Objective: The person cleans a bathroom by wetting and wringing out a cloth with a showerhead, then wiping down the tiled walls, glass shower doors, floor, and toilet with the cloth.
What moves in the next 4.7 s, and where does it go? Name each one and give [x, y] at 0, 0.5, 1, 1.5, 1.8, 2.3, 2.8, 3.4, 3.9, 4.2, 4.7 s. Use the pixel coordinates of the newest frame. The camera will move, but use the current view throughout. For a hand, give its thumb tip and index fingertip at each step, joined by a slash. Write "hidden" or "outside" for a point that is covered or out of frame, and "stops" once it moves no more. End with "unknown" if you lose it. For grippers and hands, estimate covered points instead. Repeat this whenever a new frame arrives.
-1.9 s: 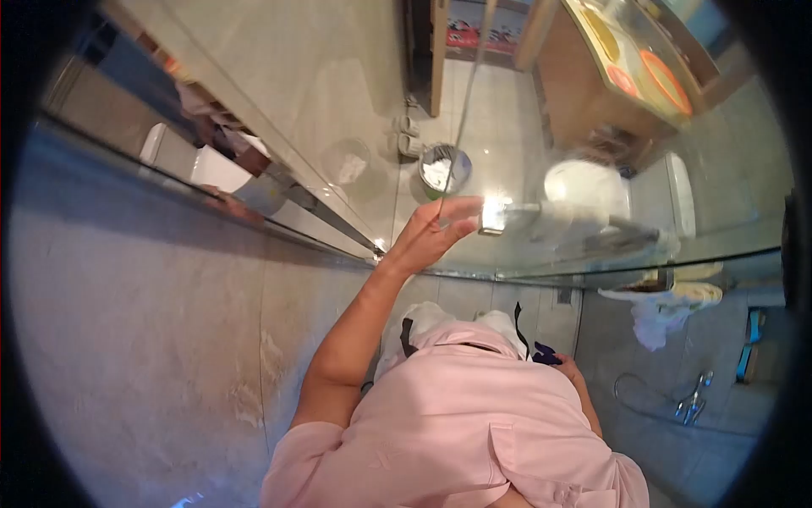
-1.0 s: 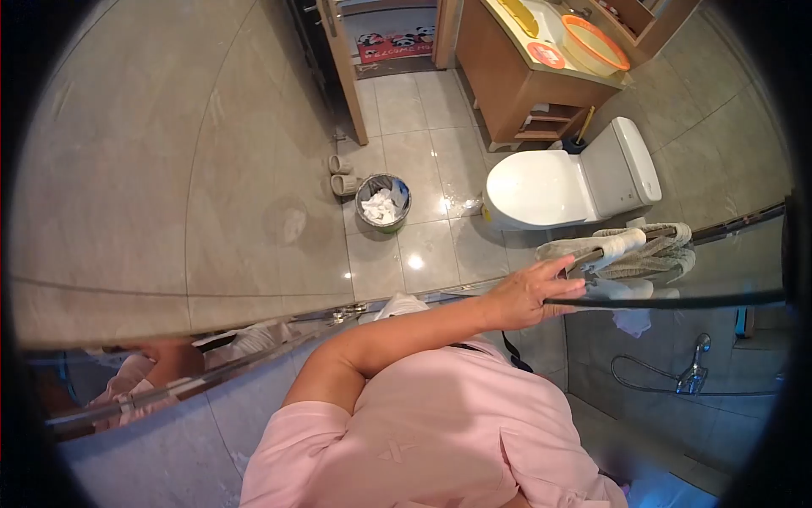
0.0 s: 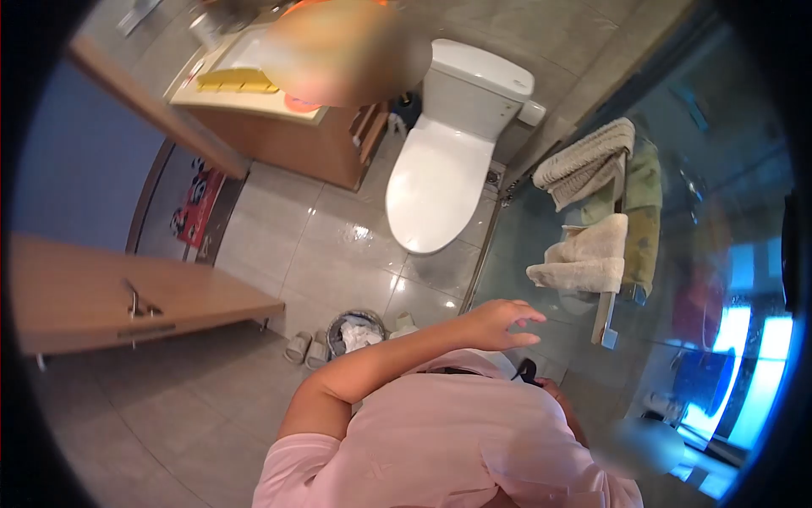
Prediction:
dark purple cloth: hidden hidden hidden [491, 358] hidden hidden hidden hidden [744, 154] hidden [678, 267]
sliding glass shower door with towel bar: [634, 254] [677, 231] [704, 229] [724, 263] [738, 264] [756, 317] [755, 339] [653, 353] stops
left hand: [535, 344]/[545, 320] [586, 258]/[613, 231] [608, 255]/[619, 232] [613, 261]/[616, 235] [622, 243]/[636, 235] [626, 174]/[626, 161] [626, 203]/[622, 186] [619, 217]/[616, 203] [615, 225]/[614, 210] stops
right hand: [529, 391]/[529, 383] [500, 382]/[504, 373] [492, 357]/[499, 349] [492, 372]/[507, 364] unknown

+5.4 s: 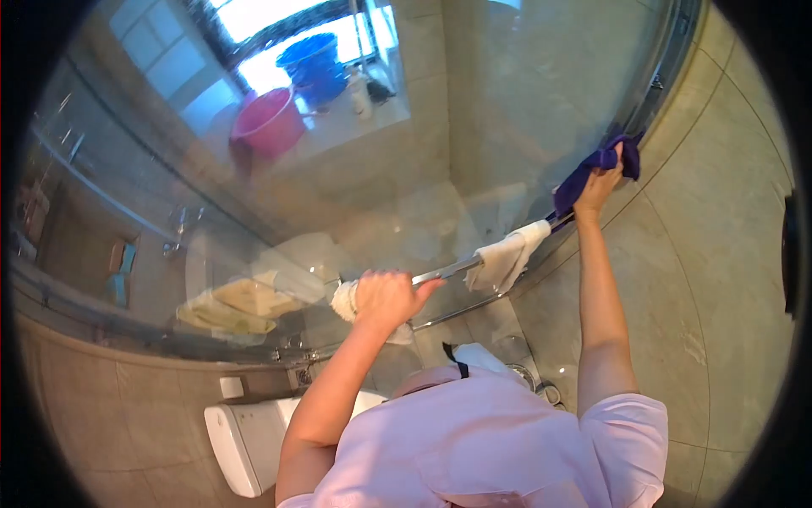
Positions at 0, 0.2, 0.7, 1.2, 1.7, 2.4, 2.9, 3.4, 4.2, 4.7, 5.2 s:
dark purple cloth: [596, 171] [578, 200] [477, 257] [378, 295] [381, 295] [374, 297] [567, 314] [537, 269] [461, 300] [432, 310] [461, 309]
left hand: [439, 284]/[400, 292] [439, 284]/[401, 295] [379, 315]/[365, 290] [354, 328]/[345, 302] [352, 329]/[348, 305] [354, 325]/[344, 303] [358, 326]/[345, 303] [377, 303]/[365, 287] [353, 397]/[345, 388] [349, 388]/[340, 383] [348, 388]/[339, 383]
right hand: [593, 158]/[617, 144] [587, 189]/[600, 178] [476, 263]/[477, 241] [385, 297]/[374, 281] [384, 297]/[379, 282] [378, 306]/[373, 293] [571, 287]/[558, 277] [558, 254]/[548, 245] [410, 314]/[405, 307] [438, 313]/[435, 307] [463, 302]/[458, 301]

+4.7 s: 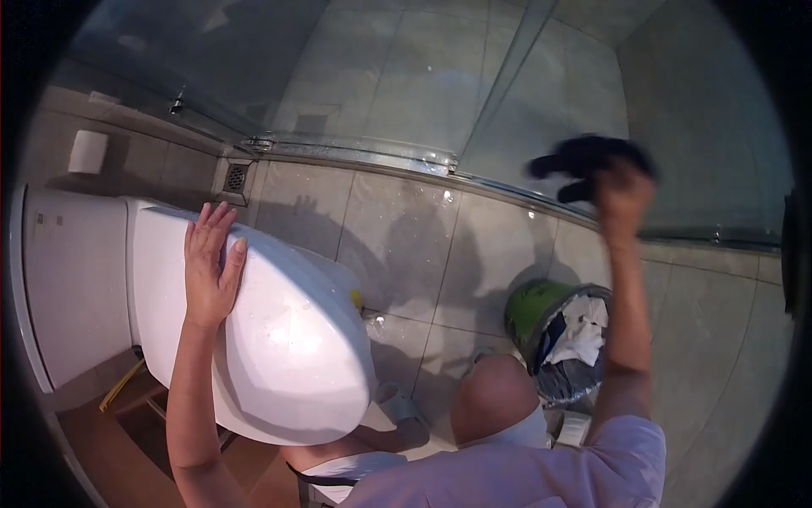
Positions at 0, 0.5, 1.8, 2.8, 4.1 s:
dark purple cloth: [591, 165] [593, 212] [441, 201] [383, 266] hidden
green trash bin with gray liner: [565, 337] [565, 337] [565, 337] [565, 337] [558, 309]
left hand: [245, 241]/[234, 212] [242, 240]/[231, 212] [247, 231]/[236, 208] [246, 229]/[238, 210] [224, 230]/[229, 213]
right hand: [601, 180]/[605, 162] [606, 203]/[596, 193] [465, 219]/[449, 209] [402, 295]/[391, 285] [544, 324]/[554, 311]

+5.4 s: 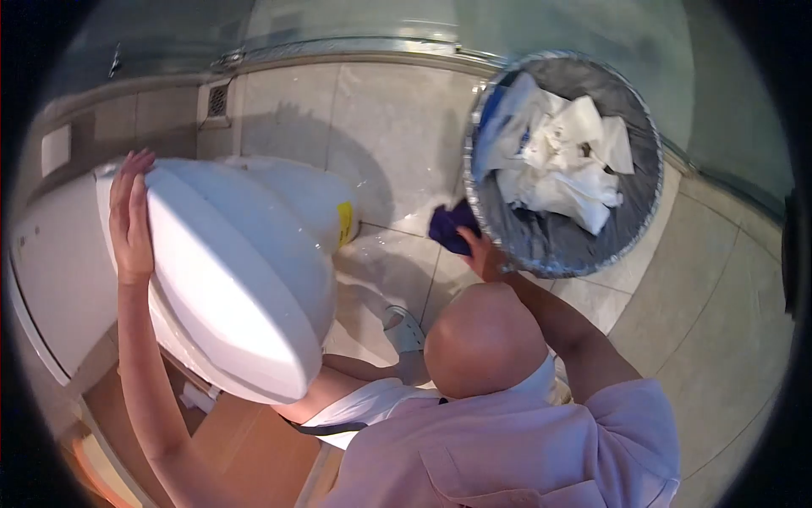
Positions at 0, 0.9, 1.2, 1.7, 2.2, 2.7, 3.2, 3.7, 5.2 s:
dark purple cloth: [453, 227] [489, 230] [492, 224] [489, 229] [460, 243] [450, 266] [433, 282] [431, 271] hidden
white toilet lid: [218, 286] [218, 286] [199, 270] [135, 375] [76, 318] [79, 302] [82, 321] [79, 322] [54, 321]
left hand: [136, 182]/[149, 159] [127, 195]/[108, 174] [339, 417]/[310, 394] unknown
right hand: [457, 258]/[456, 233] [513, 242]/[508, 223] [519, 243]/[518, 218] [510, 247]/[506, 218] [477, 257]/[468, 225] [466, 282]/[461, 243] [449, 294]/[442, 256] [445, 286]/[441, 246] unknown

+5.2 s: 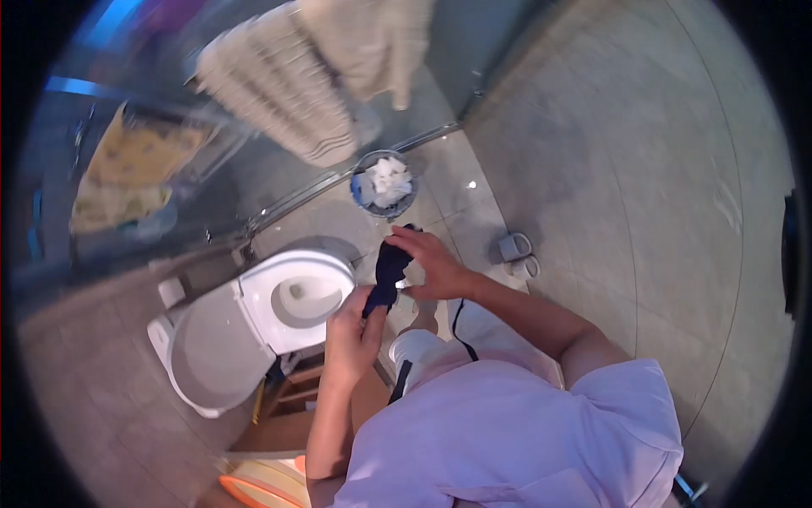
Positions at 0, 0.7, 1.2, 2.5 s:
dark purple cloth: [390, 271] [392, 282] [362, 348] [235, 393]
left hand: [379, 307]/[379, 292] [345, 301]/[386, 295] [327, 345]/[374, 319] [256, 392]/[222, 397]
right hand: [406, 292]/[390, 242] [381, 315]/[370, 291] [350, 348]/[331, 333] [240, 399]/[230, 398]

